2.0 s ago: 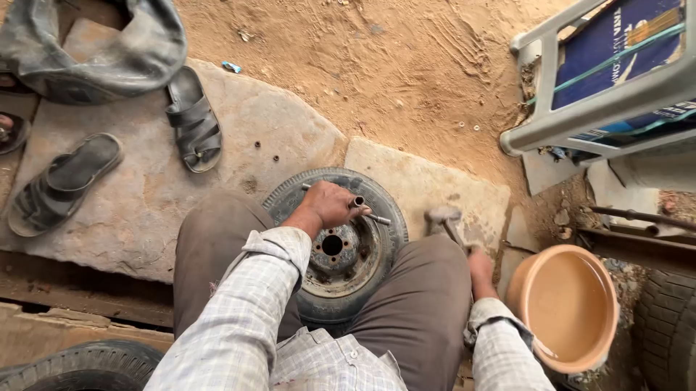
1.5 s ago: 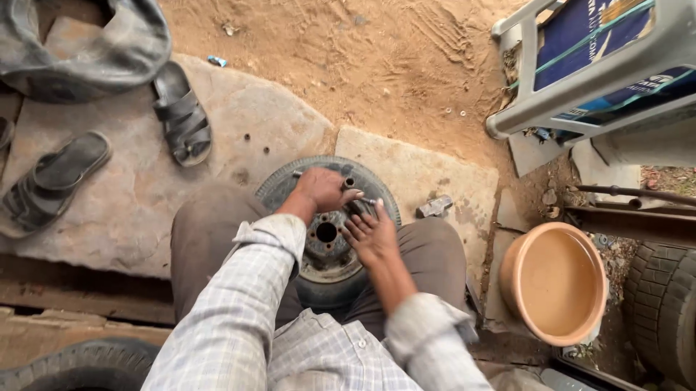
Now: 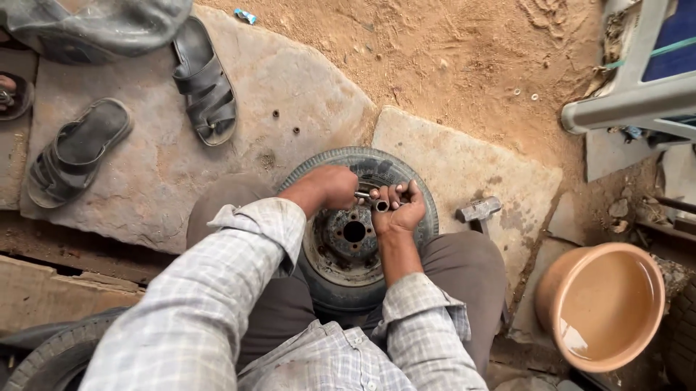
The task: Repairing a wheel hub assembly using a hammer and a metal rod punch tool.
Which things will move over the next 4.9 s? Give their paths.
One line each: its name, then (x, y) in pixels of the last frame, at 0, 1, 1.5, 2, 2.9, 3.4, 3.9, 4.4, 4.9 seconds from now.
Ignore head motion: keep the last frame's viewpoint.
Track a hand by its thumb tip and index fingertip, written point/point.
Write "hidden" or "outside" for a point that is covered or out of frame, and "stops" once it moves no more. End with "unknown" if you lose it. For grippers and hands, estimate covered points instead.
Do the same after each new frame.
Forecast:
socket wrench with metal rod handle: (377, 201) (358, 203) (370, 211) (372, 206) (374, 216) (374, 220) (376, 215) (379, 210) (379, 217)
left hand: (345, 199)/(342, 199) (360, 213)/(357, 212) (372, 227)/(361, 220) (360, 214)/(377, 190) (365, 217)/(357, 187) (368, 215)/(354, 191) (370, 215)/(360, 191) (367, 223)/(359, 191) (368, 224)/(352, 194)
right hand: (416, 180)/(403, 190) (365, 150)/(363, 163) (388, 163)/(382, 170) (384, 193)/(365, 216) (380, 193)/(367, 219) (377, 197)/(371, 226) (379, 191)/(371, 225) (377, 221)/(377, 214) (380, 226)/(382, 226)

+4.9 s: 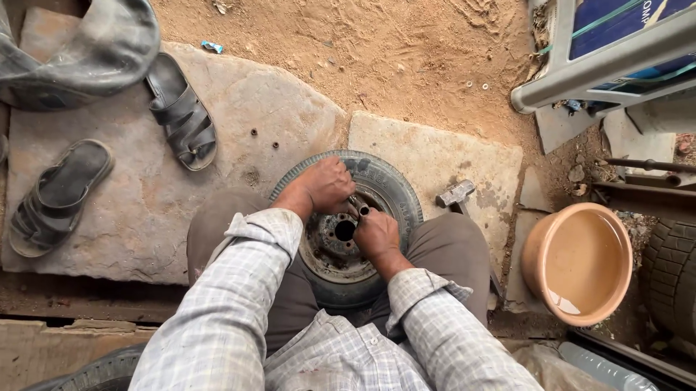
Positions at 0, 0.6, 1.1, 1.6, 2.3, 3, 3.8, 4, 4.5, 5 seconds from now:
socket wrench with metal rod handle: (361, 209) (361, 210) (357, 203) (351, 193) (341, 210) (344, 217) (338, 199) (340, 185) (348, 181) (343, 190)
left hand: (353, 216)/(333, 190) (351, 210)/(336, 192) (354, 213)/(345, 186) (354, 211)/(327, 188) (339, 215)/(325, 205) (340, 214)/(325, 211) (352, 206)/(354, 212) (345, 213)/(323, 196) (346, 185)/(339, 178) (344, 193)/(331, 180)
right hand: (364, 218)/(365, 218) (358, 220)/(360, 216) (362, 217)/(379, 208) (389, 201)/(372, 202) (390, 192)/(379, 204) (382, 190)/(379, 204) (288, 151)/(300, 164) (334, 138)/(334, 143) (341, 179)/(354, 176) (341, 198)/(346, 188)

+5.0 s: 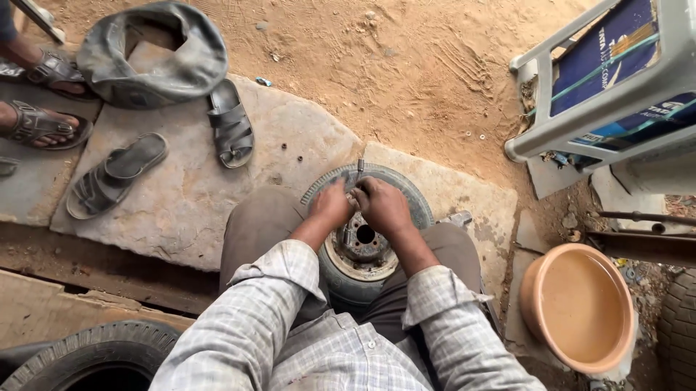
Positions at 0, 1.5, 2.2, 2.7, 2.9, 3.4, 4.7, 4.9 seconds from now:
left hand: (354, 205)/(344, 195) (355, 195)/(361, 182) (348, 201)/(359, 182) (347, 202)/(360, 179) (347, 196)/(369, 174) (364, 208)/(356, 211) (361, 204)/(367, 185) (362, 199)/(366, 195)
right hand: (354, 194)/(358, 189) (366, 191)/(371, 191) (358, 197)/(369, 183) (354, 208)/(363, 195) (356, 211)/(361, 203) (364, 191)/(376, 194) (368, 202)/(364, 195) (360, 196)/(369, 188)

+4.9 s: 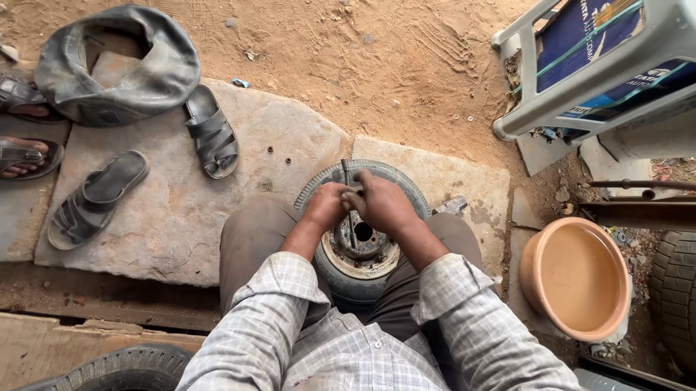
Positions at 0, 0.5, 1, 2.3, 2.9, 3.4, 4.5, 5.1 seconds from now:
socket wrench with metal rod handle: (349, 199) (344, 193) (390, 202) (377, 189) (391, 195) (374, 201) (378, 206) (366, 208)
left hand: (351, 197)/(355, 193) (324, 198)/(335, 187) (304, 169)/(300, 167) (341, 184)/(338, 177) (366, 182)/(368, 181) (355, 194)/(359, 180) (348, 201)/(342, 201) (345, 205)/(342, 207)
right hand: (350, 197)/(357, 187) (348, 207)/(350, 197) (399, 183)/(405, 180) (390, 176)/(404, 183) (388, 189)/(398, 195) (404, 194)/(388, 209) (410, 195)/(398, 196) (404, 188)/(390, 196)

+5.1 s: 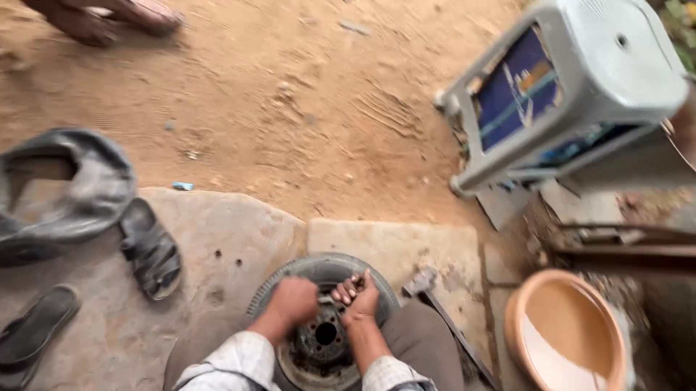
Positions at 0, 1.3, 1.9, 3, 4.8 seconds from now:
socket wrench with metal rod handle: (332, 300) (333, 313) (332, 292) (323, 298) (305, 313)
left hand: (309, 301)/(306, 302) (320, 319)/(310, 321) (316, 308)/(309, 304) (315, 308)/(310, 302) (331, 364)/(327, 365)
right hand: (370, 270)/(356, 282) (350, 268)/(349, 278) (362, 272)/(354, 282) (352, 263)/(344, 274) (298, 293)/(306, 304)

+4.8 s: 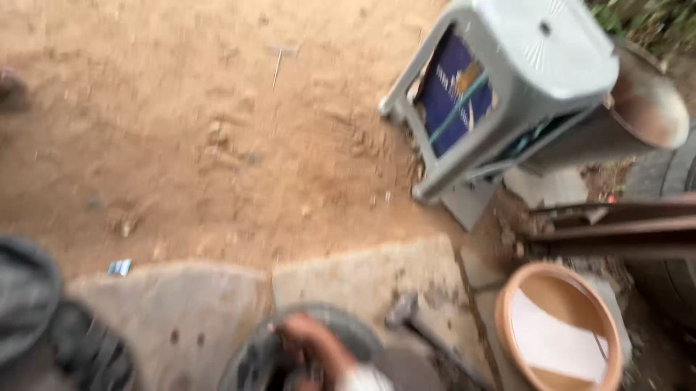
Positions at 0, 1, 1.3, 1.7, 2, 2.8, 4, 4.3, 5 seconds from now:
socket wrench with metal rod handle: (285, 342) (320, 326) (322, 325) (326, 318) (320, 319) (307, 326) (316, 323) (319, 318) (330, 320)
left hand: (326, 385)/(321, 386) (316, 348)/(307, 319) (328, 355)/(298, 335) (327, 348)/(298, 331) (323, 353)/(293, 336) (313, 334)/(294, 346) (304, 337)/(296, 314) (313, 333)/(301, 342) (328, 307)/(334, 296)
right hand: (271, 327)/(282, 336) (335, 356)/(334, 329) (349, 355)/(335, 328) (342, 315)/(354, 301) (358, 307)/(361, 305) (324, 287)/(325, 300) (340, 357)/(342, 347) (331, 294)/(327, 293) (291, 356)/(306, 328)

